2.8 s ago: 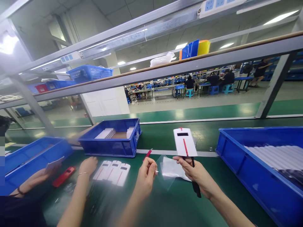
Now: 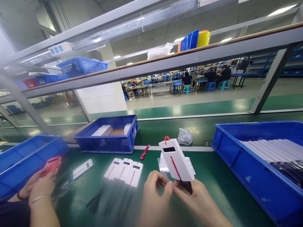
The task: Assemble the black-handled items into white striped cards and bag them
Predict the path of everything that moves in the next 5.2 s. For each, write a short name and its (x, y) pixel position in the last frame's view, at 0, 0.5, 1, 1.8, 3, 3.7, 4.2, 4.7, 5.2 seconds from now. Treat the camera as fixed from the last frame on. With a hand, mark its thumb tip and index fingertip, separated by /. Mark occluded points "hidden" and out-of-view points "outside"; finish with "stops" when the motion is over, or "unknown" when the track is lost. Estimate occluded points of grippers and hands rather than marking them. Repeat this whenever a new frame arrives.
white red-striped card with black-handled item: (176, 161) (174, 162) (172, 163) (177, 167) (170, 168) (164, 167) (171, 165) (188, 186) (190, 173)
clear plastic bag: (171, 186) (175, 190) (176, 194) (178, 202) (173, 201) (168, 203) (162, 198) (151, 186) (162, 195)
left hand: (167, 181)/(166, 187) (153, 174)/(153, 174) (111, 147)/(117, 155) (176, 196)/(178, 196) (173, 189)/(170, 196) (170, 191)/(168, 198) (157, 182)/(155, 190) (148, 178)/(144, 188) (158, 185)/(156, 197)

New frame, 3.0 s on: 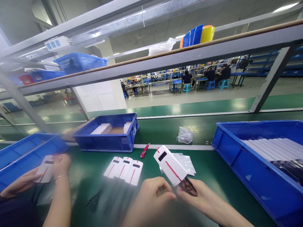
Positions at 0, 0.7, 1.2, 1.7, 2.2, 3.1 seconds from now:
white red-striped card with black-handled item: (171, 166) (165, 166) (172, 164) (190, 185) (192, 172) (177, 170)
clear plastic bag: (174, 201) (169, 202) (163, 197) (152, 185) (163, 195) (179, 208)
left hand: (175, 188)/(171, 195) (171, 190)/(169, 197) (158, 181)/(156, 189) (149, 177)/(145, 187) (159, 184)/(157, 195) (172, 202)/(174, 212)
right hand: (176, 187)/(180, 195) (172, 195)/(176, 194) (180, 183)/(188, 198) (222, 188)/(206, 175) (206, 186)/(201, 188) (182, 196)/(187, 206)

